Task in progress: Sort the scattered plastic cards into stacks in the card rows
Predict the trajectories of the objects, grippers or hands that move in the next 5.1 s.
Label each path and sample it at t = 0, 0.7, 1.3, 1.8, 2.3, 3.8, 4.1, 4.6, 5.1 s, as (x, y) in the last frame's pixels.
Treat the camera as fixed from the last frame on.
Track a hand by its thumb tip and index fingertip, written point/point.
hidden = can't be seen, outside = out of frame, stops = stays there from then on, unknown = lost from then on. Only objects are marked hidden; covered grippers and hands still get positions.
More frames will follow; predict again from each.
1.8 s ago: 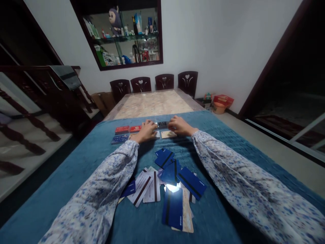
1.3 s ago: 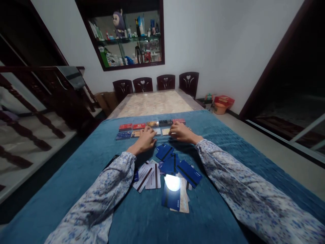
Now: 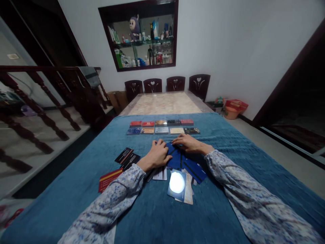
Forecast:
blue plastic card: (172, 149) (172, 148) (171, 145) (169, 141) (168, 142) (167, 144) (165, 144) (154, 143) (143, 140)
left hand: (171, 157)/(166, 155) (169, 154)/(166, 157) (163, 146)/(165, 148) (159, 144)/(164, 142) (159, 148)/(163, 141) (162, 150)/(163, 143) (158, 150)/(160, 144) (148, 149)/(150, 143) (137, 146)/(140, 139)
right hand: (182, 148)/(171, 146) (180, 146)/(173, 146) (176, 139)/(173, 140) (177, 140)/(173, 138) (177, 144)/(172, 137) (176, 147)/(170, 139) (173, 149)/(168, 141) (162, 148)/(160, 140) (151, 145)/(150, 138)

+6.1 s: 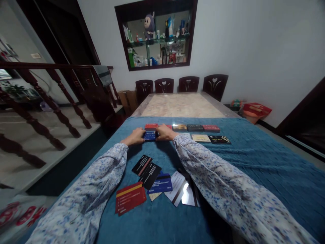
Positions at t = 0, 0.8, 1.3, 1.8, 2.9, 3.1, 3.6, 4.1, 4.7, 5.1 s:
left hand: (143, 141)/(147, 136) (143, 139)/(147, 137) (142, 139)/(146, 137) (143, 138)/(147, 136) (142, 140)/(144, 133) (140, 141)/(142, 136) (137, 150)/(138, 146) (137, 160)/(139, 160) (145, 173)/(140, 169) (143, 170)/(142, 164)
right hand: (157, 140)/(157, 135) (156, 139)/(156, 135) (156, 138)/(156, 136) (155, 139)/(156, 135) (156, 138)/(155, 133) (157, 138)/(156, 136) (154, 146)/(153, 147) (152, 158)/(145, 156) (153, 162)/(145, 161) (153, 161)/(145, 160)

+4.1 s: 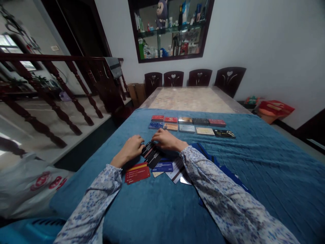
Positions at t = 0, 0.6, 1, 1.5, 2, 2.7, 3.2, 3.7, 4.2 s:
black plastic card: (148, 150) (148, 149) (148, 149) (147, 147) (148, 148) (148, 142) stops
left hand: (143, 145)/(144, 146) (150, 156)/(145, 153) (148, 154)/(147, 149) (145, 152)/(147, 148) (141, 151)/(144, 149) (142, 144)/(145, 138) (142, 145)/(144, 140) (143, 147)/(144, 139) (143, 147)/(145, 137)
right hand: (156, 145)/(150, 143) (157, 148)/(150, 147) (157, 148)/(150, 146) (157, 148)/(152, 147) (154, 141)/(154, 144) (157, 138)/(153, 138) (158, 141)/(154, 136) stops

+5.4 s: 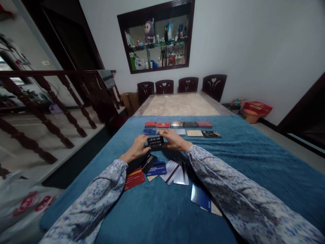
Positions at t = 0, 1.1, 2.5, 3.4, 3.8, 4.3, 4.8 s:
black plastic card: (155, 142) (183, 131) (192, 122) stops
left hand: (149, 148)/(151, 141) (175, 137)/(176, 132) (185, 126)/(185, 123) (184, 126)/(186, 123) stops
right hand: (163, 146)/(160, 139) (188, 136)/(187, 132) (197, 126)/(194, 123) (196, 126)/(192, 123) (196, 126)/(193, 124) (196, 126)/(193, 122) (197, 125)/(194, 125)

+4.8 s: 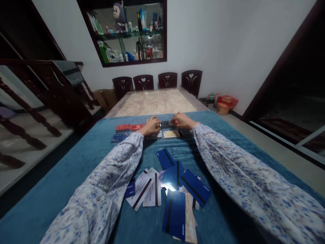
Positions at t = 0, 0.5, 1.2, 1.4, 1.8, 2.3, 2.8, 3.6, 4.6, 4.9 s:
blue plastic card: (166, 159) (166, 159) (166, 159) (166, 159) (166, 157) (165, 157) (164, 158) (158, 156) (158, 149) (158, 147)
left hand: (159, 129)/(162, 126) (157, 139)/(160, 137) (159, 157)/(162, 154) (158, 159)/(162, 158) (157, 160)/(162, 158) (153, 163)/(170, 155) (154, 159)/(167, 153) (149, 159)/(155, 157) (149, 148)/(154, 147) (148, 147)/(155, 144)
right hand: (174, 125)/(171, 125) (171, 131)/(169, 133) (168, 146)/(165, 147) (168, 148)/(163, 148) (167, 150)/(160, 150) (167, 149)/(163, 147) (169, 149)/(164, 146) (164, 162)/(162, 155) (168, 149)/(168, 152) (170, 148)/(168, 150)

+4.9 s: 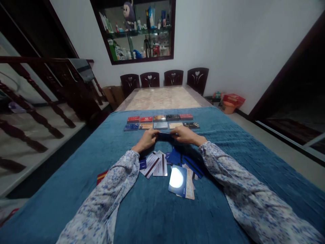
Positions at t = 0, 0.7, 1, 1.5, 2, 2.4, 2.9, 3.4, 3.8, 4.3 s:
blue plastic card: (165, 136) (165, 136) (166, 132) (170, 133) (165, 134) (160, 136) (158, 137) (158, 137) (157, 137) (154, 139)
left hand: (155, 136)/(161, 134) (155, 137)/(161, 133) (157, 137)/(161, 137) (160, 132)/(163, 131) (159, 135)/(161, 135) (152, 139)/(156, 133) (150, 142)/(154, 134) (151, 143)/(154, 134) (152, 144)/(154, 134) (147, 144)/(150, 137)
right hand: (175, 137)/(172, 139) (176, 138)/(173, 138) (172, 130)/(170, 128) (170, 129)/(166, 126) (168, 134)/(165, 131) (169, 136)/(164, 133) (169, 140)/(163, 134) (168, 142)/(162, 133) (166, 143)/(162, 133) (162, 145)/(159, 136)

